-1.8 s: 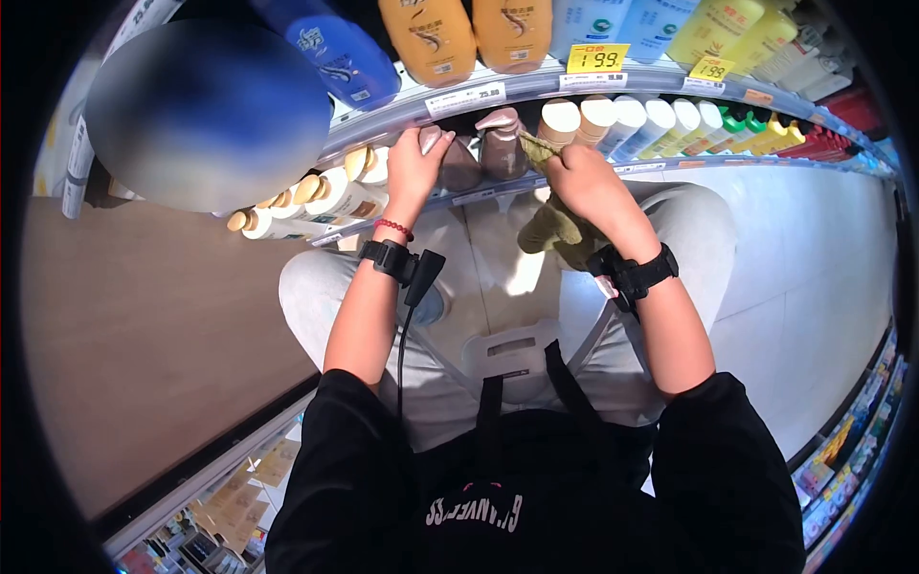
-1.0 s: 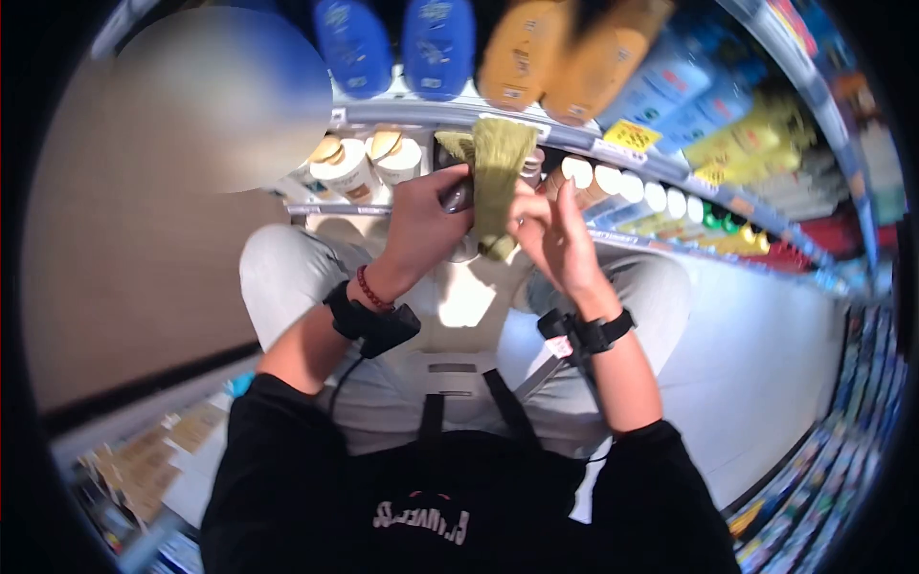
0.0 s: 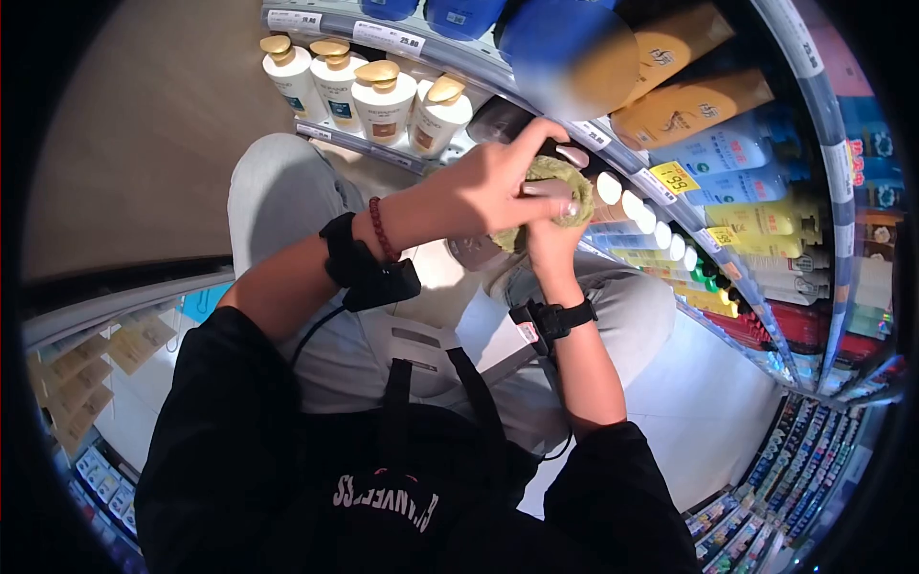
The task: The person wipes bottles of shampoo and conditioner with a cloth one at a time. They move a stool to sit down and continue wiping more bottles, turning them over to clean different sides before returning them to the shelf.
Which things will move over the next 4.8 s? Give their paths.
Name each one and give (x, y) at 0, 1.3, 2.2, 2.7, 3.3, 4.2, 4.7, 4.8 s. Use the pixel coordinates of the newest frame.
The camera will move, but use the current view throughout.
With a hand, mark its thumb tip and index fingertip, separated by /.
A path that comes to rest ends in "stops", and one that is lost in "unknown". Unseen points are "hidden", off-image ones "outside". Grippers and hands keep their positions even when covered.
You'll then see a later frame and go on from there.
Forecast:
green cloth: (563, 184) (584, 231) (550, 253) (503, 264) (556, 251) (574, 251) (477, 199) (468, 198)
brown pump bottle: (510, 222) (595, 177) (490, 207) (512, 197) (538, 193) (561, 233) (546, 214) (532, 217)
left hand: (559, 202)/(562, 140) (538, 136)/(560, 161) (475, 55)/(469, 63) (522, 120)/(516, 119) (526, 107)/(526, 124) (565, 258)/(569, 234) (537, 280)/(554, 270) (537, 270)/(544, 257)
right hand: (521, 188)/(545, 167) (588, 192)/(588, 168) (543, 210)/(508, 206) (560, 196)/(517, 195) (597, 221)/(569, 207) (603, 237)/(577, 212) (571, 210)/(534, 199) (560, 206)/(525, 198)

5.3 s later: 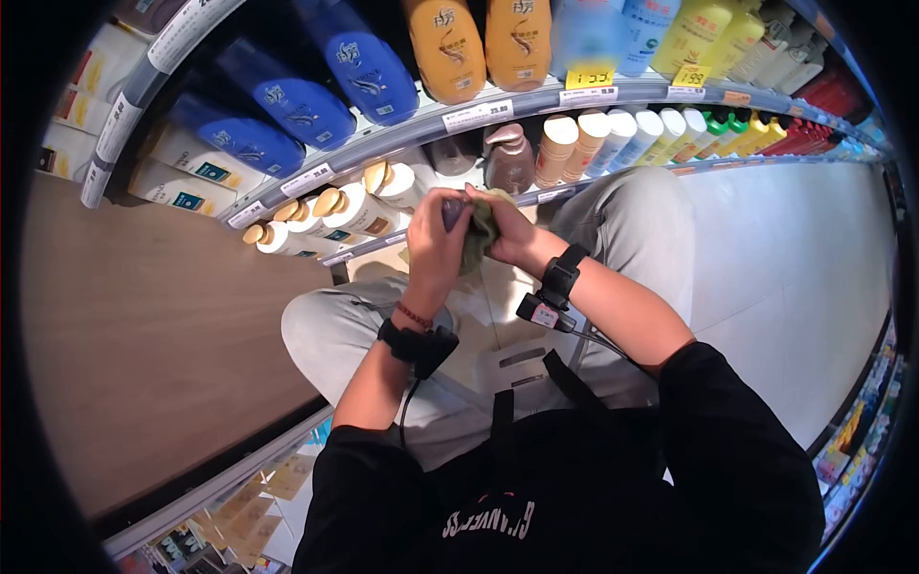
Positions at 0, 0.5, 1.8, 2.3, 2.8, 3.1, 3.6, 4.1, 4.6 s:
green cloth: (481, 230) (469, 268) (472, 256) (471, 263) (507, 230) (519, 231) (580, 203) (475, 200) (463, 213)
brown pump bottle: (454, 218) (460, 182) (462, 175) (461, 176) (441, 168) stops
brown pump bottle: (508, 158) (508, 158) (508, 158) (508, 158) (508, 158) (518, 162) (507, 175) (470, 237) (451, 234)
left hand: (471, 208)/(460, 198) (451, 160)/(438, 157) (455, 156)/(446, 145) (442, 153)/(437, 147) (508, 147)/(492, 137) (537, 141)/(512, 128) (523, 152)/(513, 142) (483, 226)/(471, 204) (449, 236)/(437, 218)
right hand: (469, 187)/(454, 199) (462, 259)/(452, 261) (465, 245)/(456, 251) (465, 247)/(460, 246) (534, 246)/(526, 239) (544, 247)/(540, 244) (605, 180)/(589, 161) (475, 202)/(457, 186) (439, 262)/(425, 221)

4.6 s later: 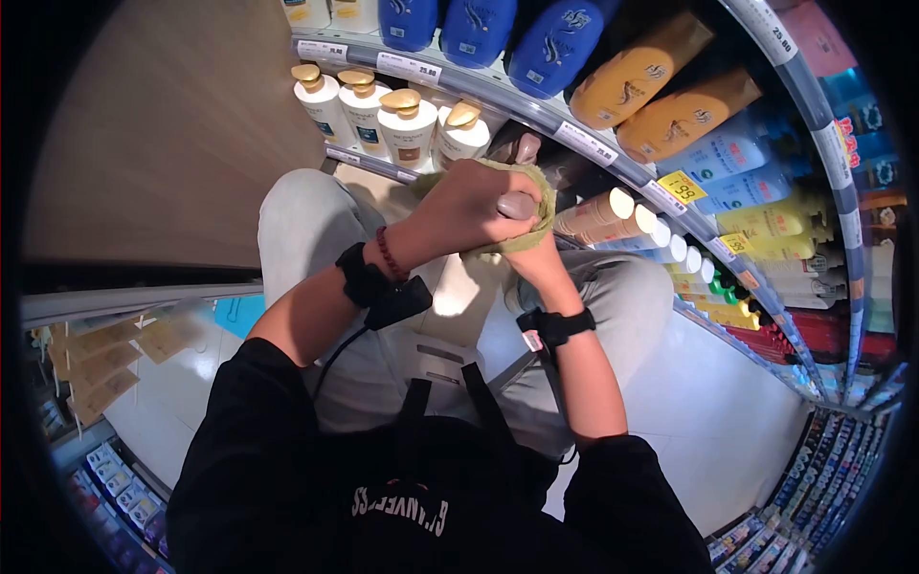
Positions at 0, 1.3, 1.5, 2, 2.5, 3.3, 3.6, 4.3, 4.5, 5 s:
green cloth: (534, 208) (628, 183) (597, 206) (576, 229) (502, 225) (460, 268) (508, 265) (570, 211) (574, 195) (576, 201)
brown pump bottle: (508, 215) (574, 230) (568, 251) (551, 183) (576, 208) (502, 187) (485, 161) (508, 212) (499, 237) (505, 256)
left hand: (530, 219)/(531, 197) (529, 220)/(524, 197) (517, 209)/(529, 240) (513, 223)/(536, 273) (496, 216)/(516, 216) (488, 126)/(509, 130) (513, 158)/(503, 116) (553, 263)/(555, 199) (540, 275)/(544, 210) (538, 291)/(534, 228)
right hand: (482, 230)/(495, 187) (679, 212)/(673, 188) (673, 228)/(666, 198) (548, 244)/(548, 189) (611, 230)/(563, 192) (535, 203)/(515, 180) (569, 202)/(545, 192) (553, 217)/(526, 198) (571, 209)/(533, 193) (620, 214)/(559, 188)

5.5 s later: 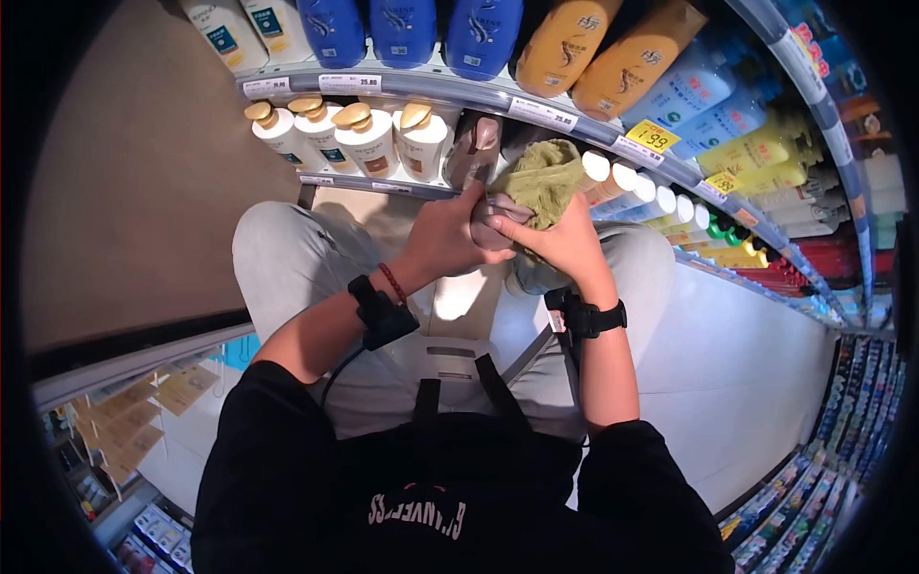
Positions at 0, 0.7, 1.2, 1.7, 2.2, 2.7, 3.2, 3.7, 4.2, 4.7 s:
green cloth: (543, 179) (537, 173) (533, 154) (539, 154) (554, 169) (495, 219) (505, 219) (500, 223) (500, 224) (498, 210)
brown pump bottle: (495, 222) (499, 200) (498, 177) (502, 175) (533, 162) stops
left hand: (510, 254)/(485, 195) (428, 218)/(415, 196) (429, 220)/(412, 199) (427, 220)/(413, 200) (429, 220)/(415, 205) (416, 120)/(395, 115) (440, 114)/(421, 108) (437, 131)/(417, 112) (432, 141)/(415, 119) (427, 149)/(412, 134)
right hand: (502, 220)/(512, 186) (525, 195)/(544, 155) (527, 178)/(541, 150) (534, 165)/(549, 143) (566, 184)/(567, 168) (522, 227)/(513, 219) (530, 233)/(524, 228) (519, 233)/(515, 229) (520, 234)/(504, 212) (508, 211)/(495, 194)

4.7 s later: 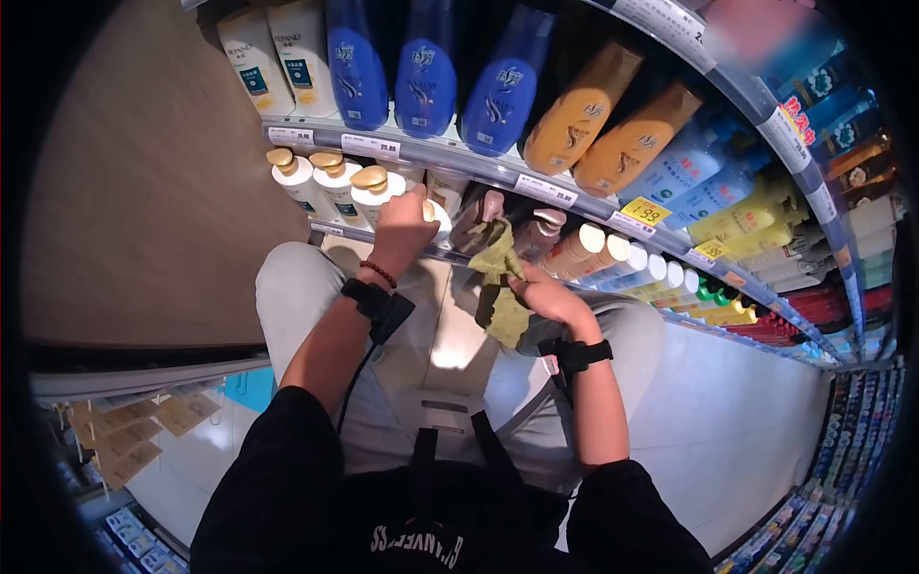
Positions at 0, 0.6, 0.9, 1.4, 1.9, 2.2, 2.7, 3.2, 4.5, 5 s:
green cloth: (500, 280) (459, 268) (472, 265) (459, 269) (475, 251) (485, 260) (520, 252) (553, 287) (497, 228) (513, 302)
white bottle with gold pump: (434, 224) (428, 273) (434, 281) (430, 282) (457, 291) (458, 290) (463, 295) (524, 262) (524, 271) (503, 258)
left hand: (438, 217)/(425, 202) (447, 263)/(433, 243) (436, 274)/(426, 250) (440, 274)/(436, 252) (467, 296)/(465, 266) (472, 297)/(473, 264) (487, 273)/(471, 225) (486, 329)/(483, 258) (493, 329)/(502, 281) (493, 301)/(471, 252)
right hand: (509, 282)/(498, 265) (476, 262)/(450, 251) (501, 241)/(477, 235) (452, 298)/(453, 251) (445, 292)/(452, 249) (454, 288)/(461, 249) (480, 265)/(494, 236) (582, 222)/(575, 211) (620, 233)/(563, 206) (529, 230)/(509, 219)

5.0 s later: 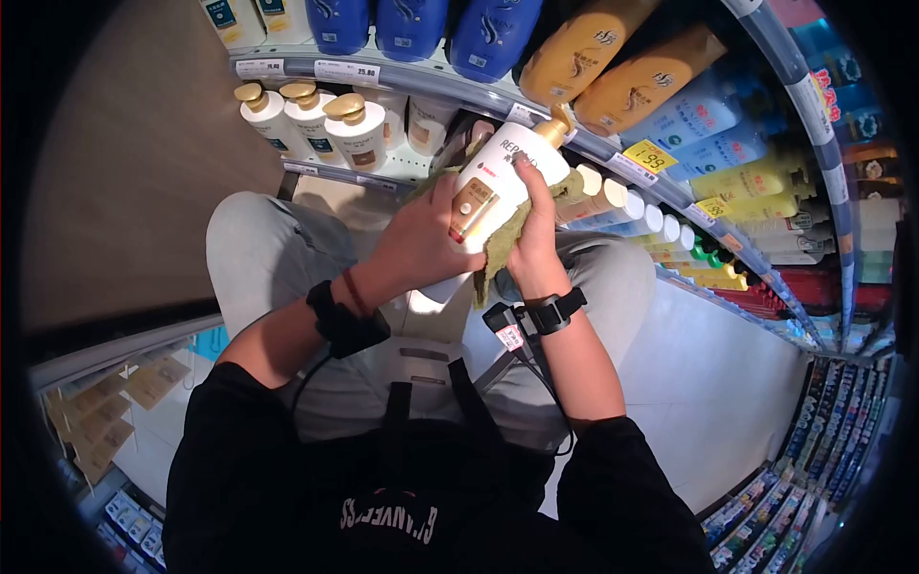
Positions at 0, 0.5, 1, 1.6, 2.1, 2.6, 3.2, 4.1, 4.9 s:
green cloth: (503, 241) (474, 270) (447, 236) (461, 287) (447, 274) (494, 259) (467, 259) (441, 246) (467, 254)
white bottle with gold pump: (491, 194) (428, 260) (392, 259) (378, 204) (424, 193) (456, 206) (433, 198) (427, 201) (424, 146)
left hand: (480, 240)/(457, 184) (432, 135)/(452, 160) (403, 143)/(409, 163) (326, 108)/(334, 112) (390, 131)/(380, 129) (392, 187)/(413, 165) (389, 147)/(390, 155) (439, 178)/(425, 169) (432, 115)/(412, 103)
right hand: (525, 160)/(501, 148) (451, 197)/(414, 195) (413, 216)/(394, 216) (439, 201)/(402, 221) (498, 200)/(450, 199) (529, 204)/(497, 198) (498, 205)/(463, 203) (454, 220)/(437, 223) (453, 246)/(452, 237)

